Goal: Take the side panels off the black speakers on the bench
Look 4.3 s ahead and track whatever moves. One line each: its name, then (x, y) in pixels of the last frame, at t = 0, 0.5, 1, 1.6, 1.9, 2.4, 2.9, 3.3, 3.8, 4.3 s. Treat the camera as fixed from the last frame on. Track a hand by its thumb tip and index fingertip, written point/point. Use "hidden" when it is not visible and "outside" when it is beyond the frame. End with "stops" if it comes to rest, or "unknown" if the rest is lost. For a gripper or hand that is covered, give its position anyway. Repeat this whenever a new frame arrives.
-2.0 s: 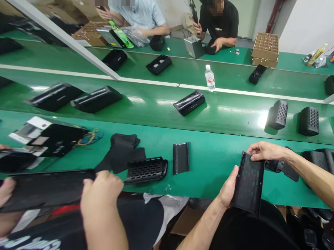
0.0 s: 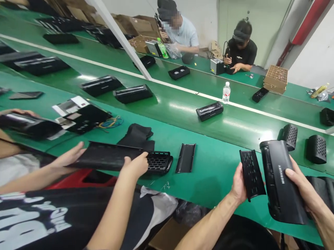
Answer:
black perforated side panel: (253, 174) (253, 171) (249, 182) (251, 181) (251, 181) (251, 181) (250, 177) (251, 172) hidden hidden
black Merkury speaker: (282, 181) (288, 170) (293, 180) (290, 181) (289, 181) (290, 181) (287, 179) (272, 173) (264, 173) (265, 172)
left hand: (242, 161)/(258, 166) (239, 158)/(258, 165) (181, 148)/(188, 148) (251, 179)/(247, 175) (254, 183)/(251, 177) (254, 184)/(249, 175) (239, 163)/(252, 169) (243, 160)/(259, 166) (245, 159)/(258, 161) (248, 158)/(260, 160)
right hand: (287, 167)/(285, 156) (289, 160)/(294, 145) (293, 168)/(300, 159) (291, 168)/(297, 160) (290, 169)/(296, 160) (290, 168)/(296, 159) (286, 166)/(291, 158) (270, 162)/(277, 149) (259, 162)/(268, 147) (260, 163)/(270, 148)

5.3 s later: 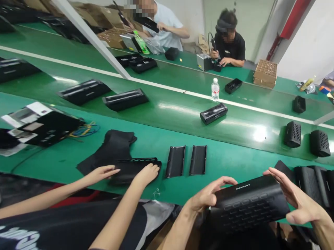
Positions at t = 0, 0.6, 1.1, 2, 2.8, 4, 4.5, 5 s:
black perforated side panel: (252, 214) (256, 234) hidden hidden (252, 182) hidden hidden hidden
black Merkury speaker: (249, 203) (254, 223) (249, 190) (256, 186) (252, 182) hidden hidden hidden
black perforated side panel: (198, 160) (198, 160) (198, 160) (198, 160) (198, 160) (222, 168) (228, 164) (241, 173)
black Merkury speaker: (214, 113) (214, 113) (214, 113) (214, 113) (214, 113) (223, 114) (250, 114) (282, 161)
left hand: (220, 195)/(236, 181) (225, 227)/(232, 199) (228, 170)/(235, 184) (241, 185)/(235, 165) unknown
right hand: (291, 217)/(267, 170) (288, 237)/(272, 204) (271, 213)/(271, 170) (277, 195)/(274, 179) (268, 178)/(264, 175) (222, 116)/(222, 118) (258, 120)/(257, 118) (292, 166)/(272, 160)

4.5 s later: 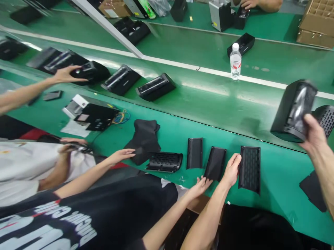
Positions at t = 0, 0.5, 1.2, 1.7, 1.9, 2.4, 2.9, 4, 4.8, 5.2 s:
black perforated side panel: (249, 169) (266, 187) (272, 214) (270, 210) (271, 209) (269, 198) (269, 189) hidden hidden hidden
black Merkury speaker: (294, 111) outside outside outside outside outside hidden (304, 248) outside hidden
left hand: (241, 154)/(244, 159) (251, 172)/(255, 171) (277, 220)/(272, 191) (276, 215)/(271, 188) (275, 214)/(271, 187) (267, 187)/(268, 178) (260, 175)/(275, 184) (277, 179)/(302, 179) (285, 177)/(284, 152) (302, 224)/(306, 163)
right hand: (302, 118)/(300, 114) outside/(313, 176) outside/(325, 186) outside/(321, 186) stops

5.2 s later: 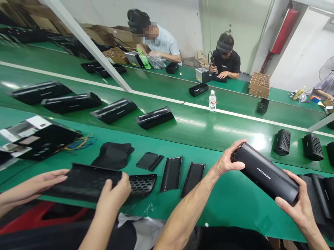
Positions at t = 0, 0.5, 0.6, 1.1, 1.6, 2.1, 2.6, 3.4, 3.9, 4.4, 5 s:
black perforated side panel: hidden (255, 172) (261, 181) hidden hidden hidden (252, 157) hidden hidden hidden hidden
black Merkury speaker: (265, 174) (251, 180) (260, 190) (266, 189) (264, 184) (254, 187) (253, 158) hidden hidden hidden hidden
black perforated side panel: hidden hidden hidden (216, 174) (216, 174) (216, 174) (216, 174) (213, 174) (222, 185) (220, 204) outside
left hand: (245, 164)/(247, 140) (156, 157)/(169, 159) (128, 165)/(139, 164) (209, 159)/(212, 154) (247, 184)/(240, 159) (240, 176)/(234, 164) (212, 158)/(214, 158) (199, 176)/(202, 178) (221, 187)/(221, 181) (220, 207)/(223, 200) outside
right hand: (277, 193)/(288, 172) (276, 197)/(285, 166) (279, 200)/(281, 163) (285, 203)/(285, 177) (280, 200)/(284, 178) (270, 192)/(269, 182) (264, 161)/(262, 164) (217, 181)/(219, 181) (231, 187)/(237, 191) (230, 201)/(238, 206) outside

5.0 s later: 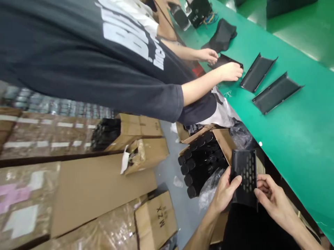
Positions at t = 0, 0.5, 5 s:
black perforated side panel: (244, 178) (229, 193) (195, 212)
left hand: (241, 176)/(242, 168) (235, 178)/(236, 178) (213, 193)/(216, 185)
right hand: (256, 189)/(254, 181) (245, 188)/(246, 182) unknown

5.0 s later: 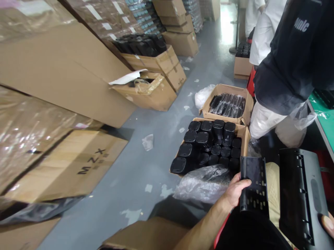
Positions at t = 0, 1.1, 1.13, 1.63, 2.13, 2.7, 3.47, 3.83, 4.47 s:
black perforated side panel: (254, 185) (264, 175) (264, 175) hidden hidden hidden hidden hidden hidden
black Merkury speaker: hidden (304, 188) (303, 188) (287, 179) (289, 178) (305, 171) outside outside outside
left hand: (252, 182)/(250, 178) (252, 163)/(260, 162) (252, 163)/(262, 162) (262, 164)/(282, 161) (269, 164)/(288, 162) (291, 166)/(288, 150) outside unknown

